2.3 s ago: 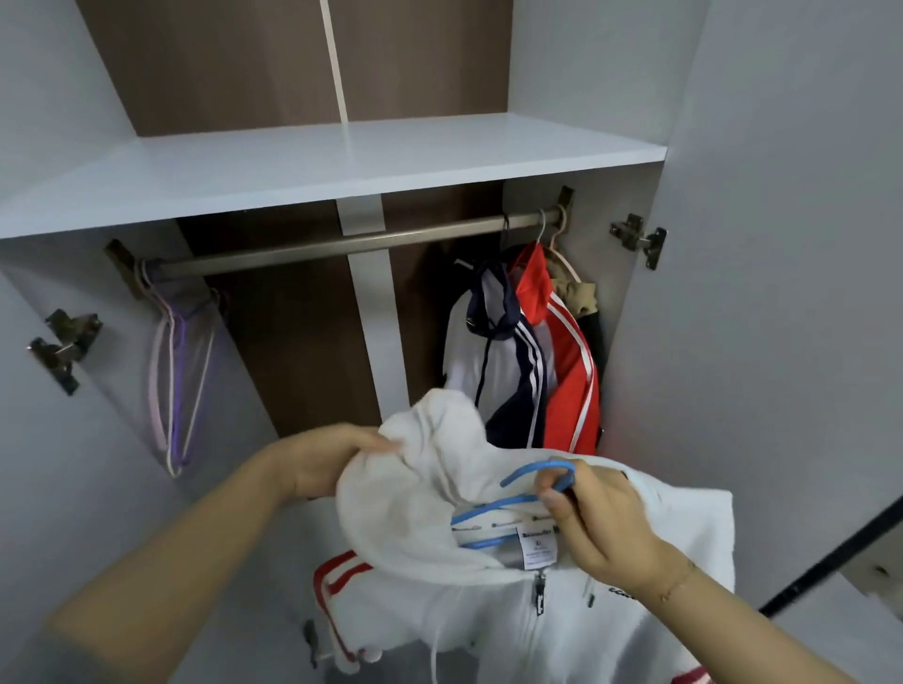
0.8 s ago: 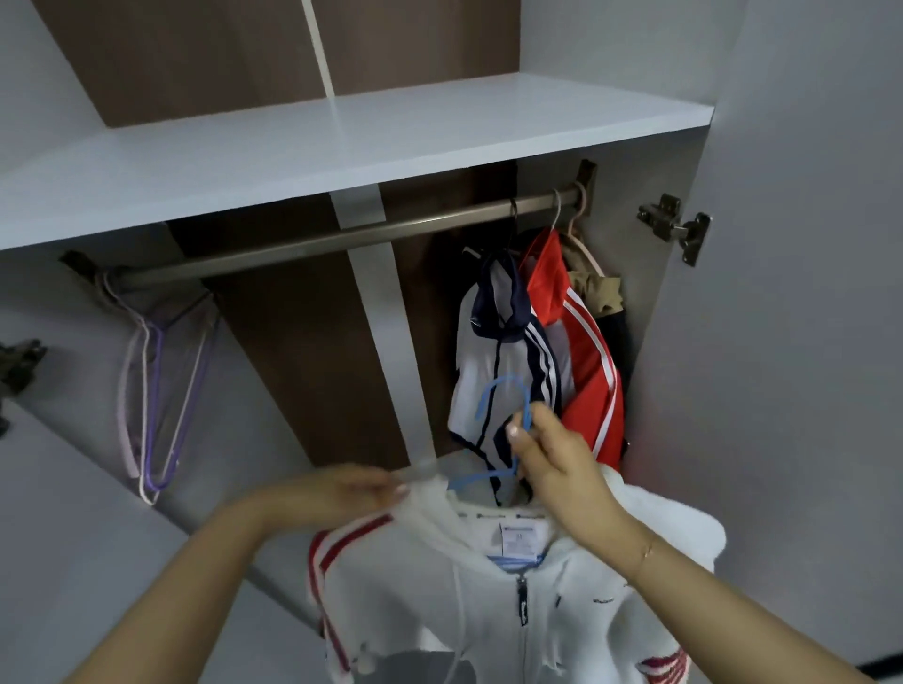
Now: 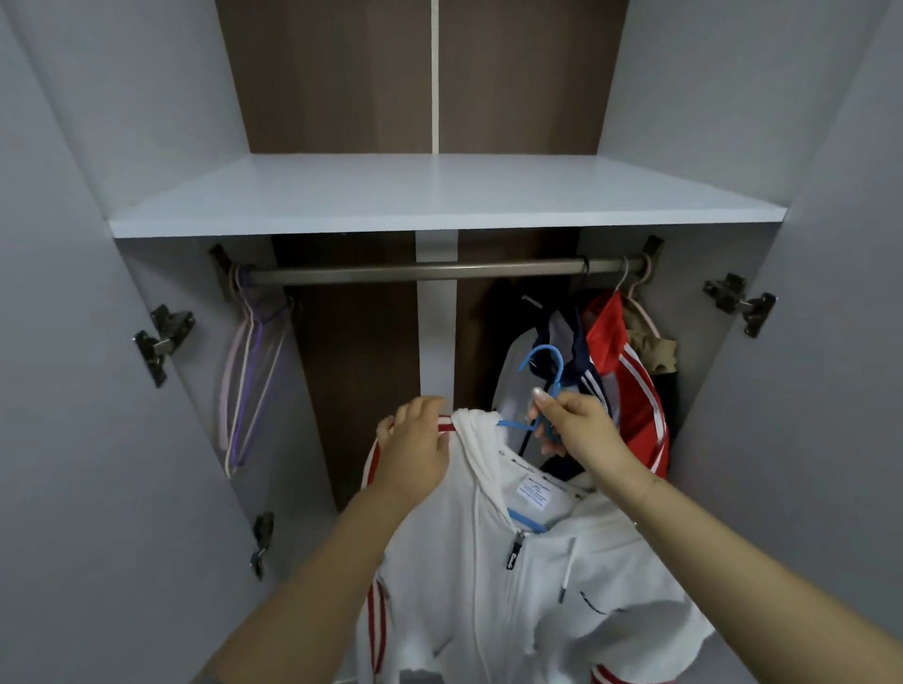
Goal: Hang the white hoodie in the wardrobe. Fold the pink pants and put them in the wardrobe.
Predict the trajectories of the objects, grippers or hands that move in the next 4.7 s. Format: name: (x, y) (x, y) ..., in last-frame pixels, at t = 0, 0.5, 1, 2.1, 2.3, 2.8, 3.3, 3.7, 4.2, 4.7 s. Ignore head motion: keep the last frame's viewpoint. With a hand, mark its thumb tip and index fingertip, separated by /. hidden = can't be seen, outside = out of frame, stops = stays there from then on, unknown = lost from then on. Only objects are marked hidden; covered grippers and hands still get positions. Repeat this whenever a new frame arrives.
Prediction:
white hoodie with red stripes: (515, 585) (528, 425) (528, 385) (576, 498) (576, 498) hidden hidden hidden hidden hidden
blue hanger: (543, 412) (543, 289) (549, 284) (606, 358) hidden hidden hidden hidden hidden hidden
left hand: (448, 425)/(448, 399) (463, 370)/(477, 350) (478, 341)/(491, 327) outside unknown
right hand: (536, 391)/(531, 424) (549, 285)/(535, 301) (552, 309)/(544, 312) outside unknown

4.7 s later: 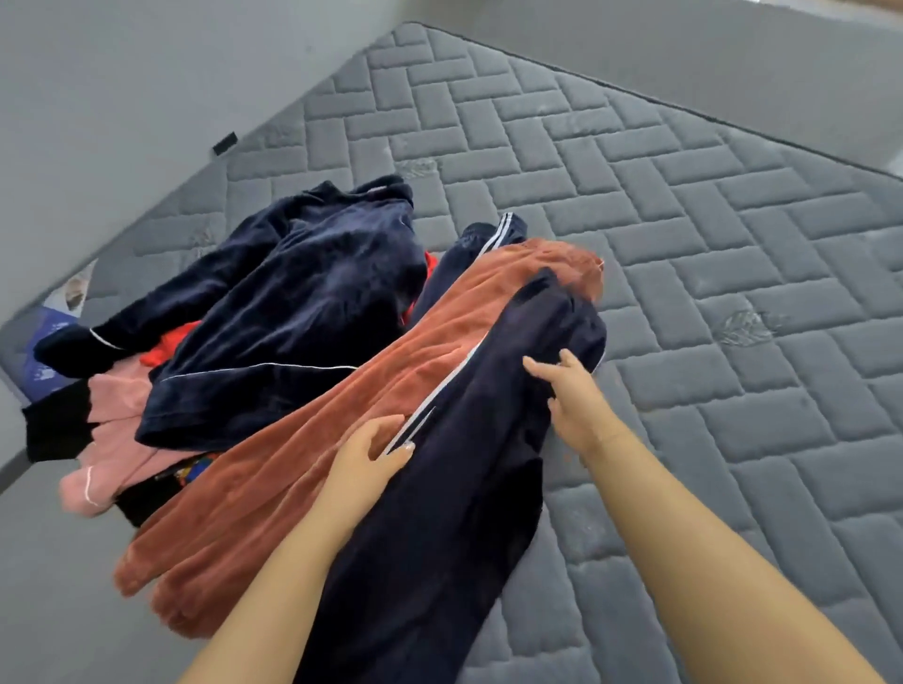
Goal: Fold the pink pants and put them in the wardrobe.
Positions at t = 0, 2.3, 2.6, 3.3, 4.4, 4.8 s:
navy track pants with white stripes: (451, 494) (593, 363) stops

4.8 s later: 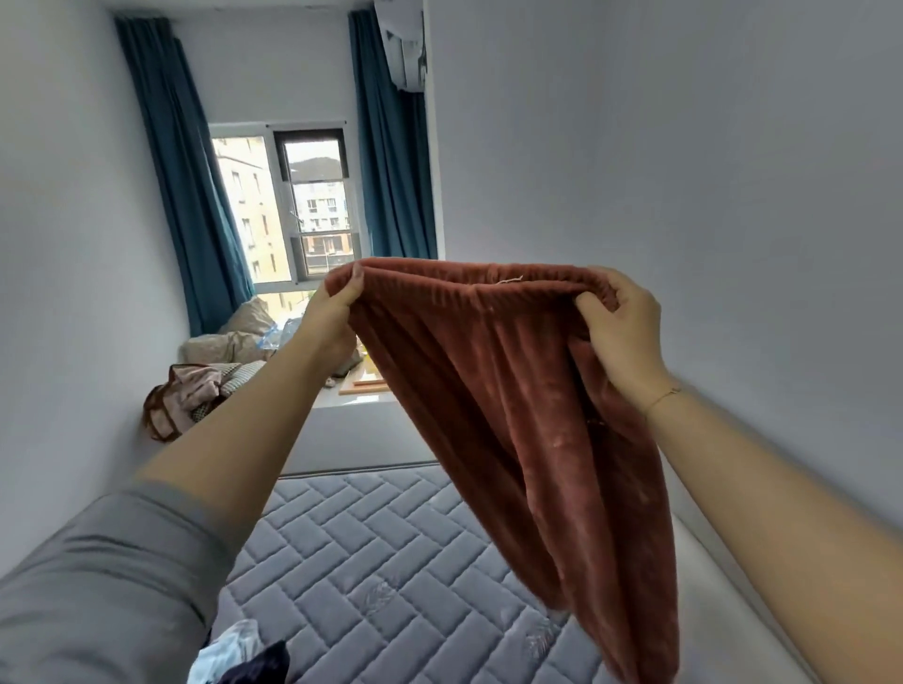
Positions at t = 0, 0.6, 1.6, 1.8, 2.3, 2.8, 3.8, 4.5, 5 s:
pink velour pants: (543, 430) outside outside outside outside outside outside outside outside
left hand: (367, 272)/(372, 273) outside outside outside (497, 680)/(487, 681) (495, 675)/(493, 679) (487, 659)/(486, 660) (437, 676)/(428, 678) (440, 677)/(432, 652)
right hand: (583, 299)/(565, 275) outside outside outside (581, 607)/(606, 616) (582, 602)/(587, 579) (532, 640)/(536, 609) (451, 599)/(478, 598) (497, 579)/(497, 566)

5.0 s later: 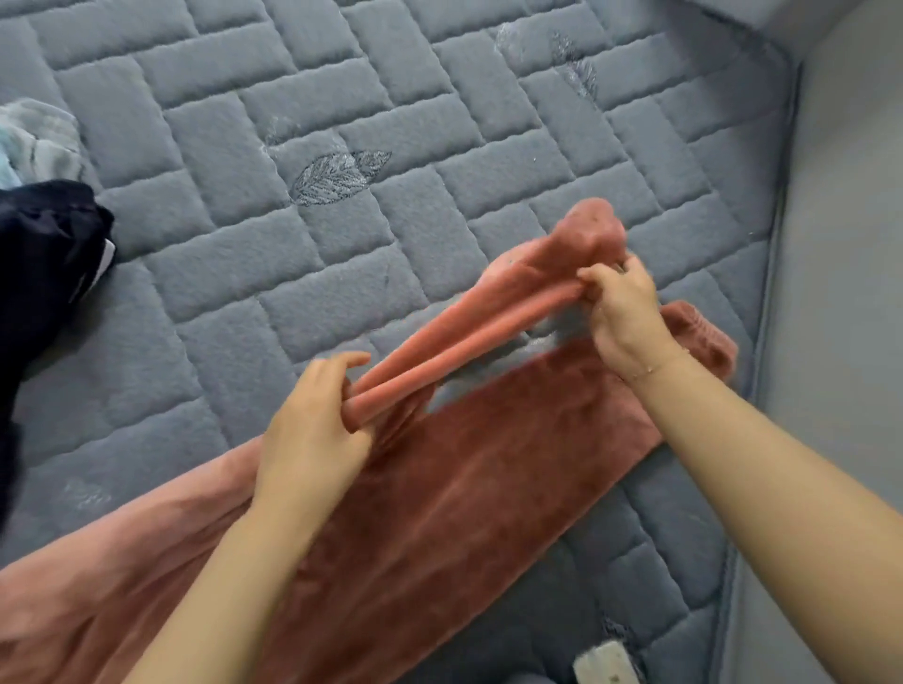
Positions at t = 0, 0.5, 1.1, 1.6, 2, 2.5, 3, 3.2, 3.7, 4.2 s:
pink velour pants: (402, 487) (469, 497) (539, 486) (544, 462) (485, 504) (406, 521) (390, 556) (383, 570) (350, 596) (361, 603)
left hand: (372, 413)/(371, 365) (529, 573)/(513, 524) (565, 425)/(554, 396) (539, 375)/(528, 359) (465, 453)/(470, 431) (139, 599)/(118, 626) (94, 683)/(96, 671) outside outside outside
right hand: (578, 274)/(595, 251) (648, 378)/(634, 381) (705, 365)/(697, 374) (700, 372)/(718, 375) (580, 486)/(592, 481) (311, 618)/(315, 647) (316, 677)/(317, 670) outside (357, 683)/(367, 658) outside/(375, 669)

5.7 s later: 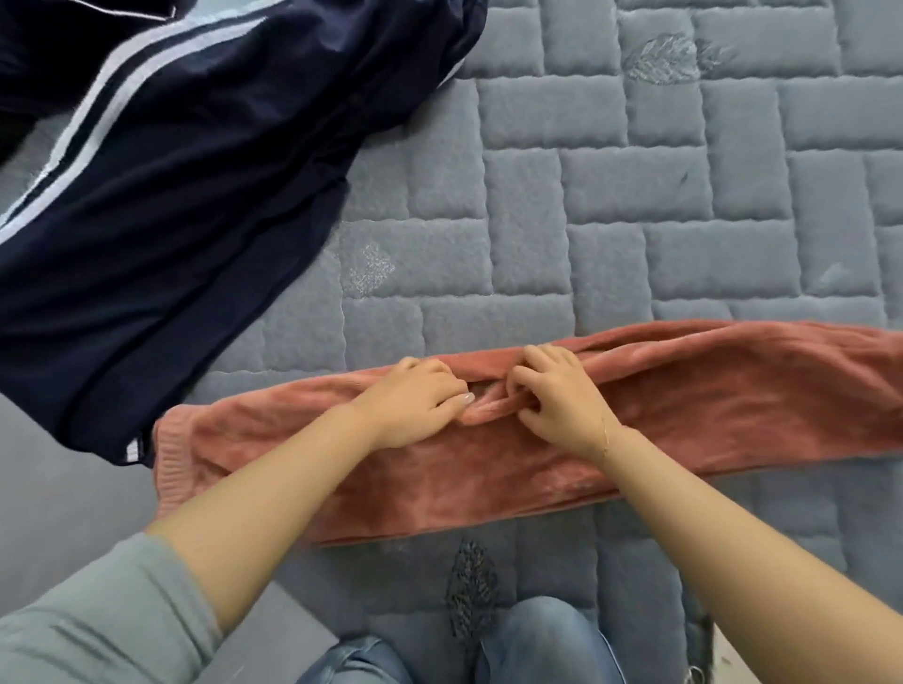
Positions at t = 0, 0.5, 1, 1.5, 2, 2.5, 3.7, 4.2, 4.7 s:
pink velour pants: (543, 430) (542, 411) (554, 429) (565, 420) (538, 428) (405, 450) (338, 466) (344, 471) (148, 507)
left hand: (470, 395)/(463, 401) (437, 323)/(418, 322) (438, 417)/(456, 400) (548, 393)/(526, 342) (445, 402)/(436, 374) (363, 384)/(415, 399) (247, 482)/(194, 442) (322, 492)/(311, 437) (21, 509)/(104, 477)
right hand: (535, 416)/(522, 398) (550, 334)/(562, 309) (598, 392)/(575, 374) (880, 369)/outside (827, 360)/(797, 329) (403, 419)/(404, 410) (475, 409)/(517, 388) (441, 425)/(443, 413) (41, 514)/(124, 453)

